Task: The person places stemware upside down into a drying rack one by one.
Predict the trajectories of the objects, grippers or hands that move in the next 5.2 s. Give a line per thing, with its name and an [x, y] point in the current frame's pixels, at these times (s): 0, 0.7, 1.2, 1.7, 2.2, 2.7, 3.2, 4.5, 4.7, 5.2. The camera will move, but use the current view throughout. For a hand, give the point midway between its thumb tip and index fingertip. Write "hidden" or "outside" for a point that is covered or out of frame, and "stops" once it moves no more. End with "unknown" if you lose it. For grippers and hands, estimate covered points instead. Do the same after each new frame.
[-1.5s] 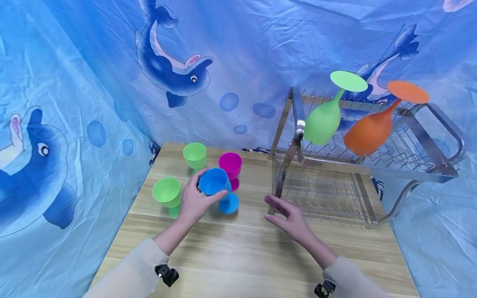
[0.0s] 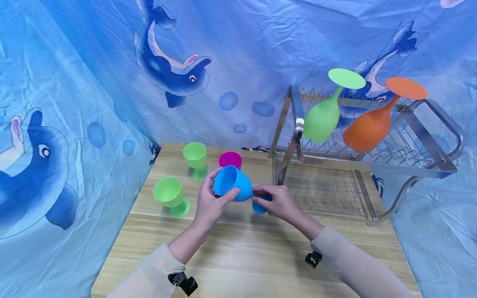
blue plastic goblet: [240, 187] [247, 195] [249, 197] [245, 198] [235, 190] [244, 192] [244, 195] [246, 198] [253, 200] [288, 206]
left hand: [225, 178] [227, 196] [230, 204] [225, 203] [215, 198] [225, 201] [226, 203] [228, 206] [229, 206] [234, 199]
right hand: [247, 196] [257, 199] [259, 200] [255, 196] [256, 213] [249, 197] [246, 191] [245, 194] [252, 196] [288, 204]

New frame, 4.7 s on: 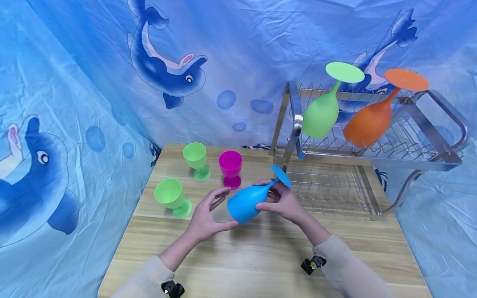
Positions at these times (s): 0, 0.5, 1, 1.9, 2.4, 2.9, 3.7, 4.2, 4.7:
blue plastic goblet: [253, 199] [289, 205] [358, 207] [450, 143] [451, 124] [450, 111] [426, 124] stops
left hand: [229, 206] [234, 199] [252, 181] [295, 126] [295, 129] [295, 129] [294, 129] [294, 129] [283, 124]
right hand: [252, 195] [288, 202] [359, 205] [449, 129] [450, 107] [449, 99] [423, 116] [433, 111] unknown

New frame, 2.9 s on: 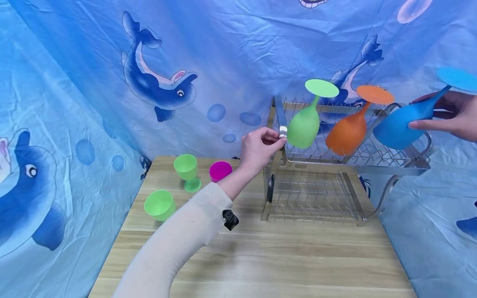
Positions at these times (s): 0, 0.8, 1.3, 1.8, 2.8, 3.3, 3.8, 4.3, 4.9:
blue plastic goblet: [411, 120] [394, 132] stops
magenta plastic goblet: [220, 171] [220, 171] [220, 171] [220, 171] [220, 171] [218, 177] [219, 176] [219, 179] [209, 187]
left hand: [280, 138] [279, 138] [279, 139] [269, 133] [214, 165] [214, 171] [216, 172] [214, 174] [205, 178]
right hand: [412, 110] [393, 125] [401, 121] unknown

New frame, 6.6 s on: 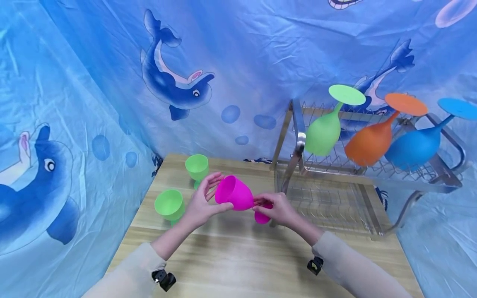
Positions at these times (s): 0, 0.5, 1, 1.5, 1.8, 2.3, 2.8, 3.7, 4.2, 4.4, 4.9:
magenta plastic goblet: [241, 197] [244, 206] [248, 207] [244, 206] [241, 207] [238, 205] [226, 200] [236, 198] [238, 203] [239, 203] [246, 208]
left hand: [221, 189] [226, 199] [231, 208] [226, 208] [222, 209] [218, 209] [205, 204] [214, 206] [217, 210] [218, 211] [224, 213]
right hand: [248, 207] [252, 214] [258, 213] [254, 213] [252, 213] [248, 210] [254, 209] [241, 202] [238, 202] [238, 202] [245, 207]

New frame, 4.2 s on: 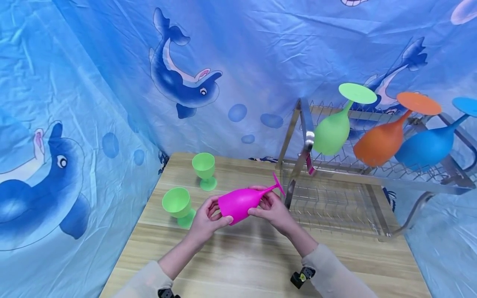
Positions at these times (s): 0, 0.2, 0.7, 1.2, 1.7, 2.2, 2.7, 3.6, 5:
magenta plastic goblet: [245, 201] [246, 201] [253, 207] [293, 227] [350, 218] [368, 207] [373, 206] [371, 208] [368, 207]
left hand: [224, 208] [225, 209] [231, 211] [237, 204] [251, 199] [266, 191] [280, 184] [307, 143] [281, 142]
right hand: [245, 200] [245, 201] [252, 206] [292, 221] [346, 217] [366, 207] [369, 204] [369, 206] [367, 220]

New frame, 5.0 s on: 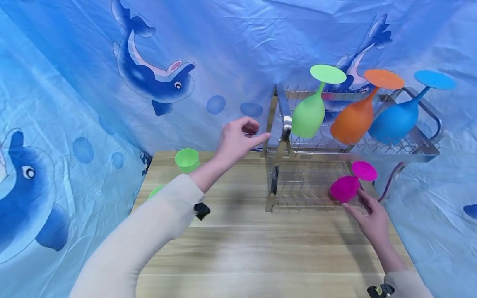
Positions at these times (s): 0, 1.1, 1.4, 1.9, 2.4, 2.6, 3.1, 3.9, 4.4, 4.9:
green plastic goblet: [155, 192] [155, 192] [155, 192] [166, 203] [163, 202] [164, 202] [191, 197] [218, 182] [221, 181] [225, 181]
left hand: [261, 131] [153, 185] [147, 197] [151, 200] [157, 202] [159, 201] [185, 193] [215, 176] stops
right hand: [350, 199] [292, 216] [285, 214] [278, 216] [275, 218] [271, 220] [252, 214] [236, 193] [234, 189] [238, 190]

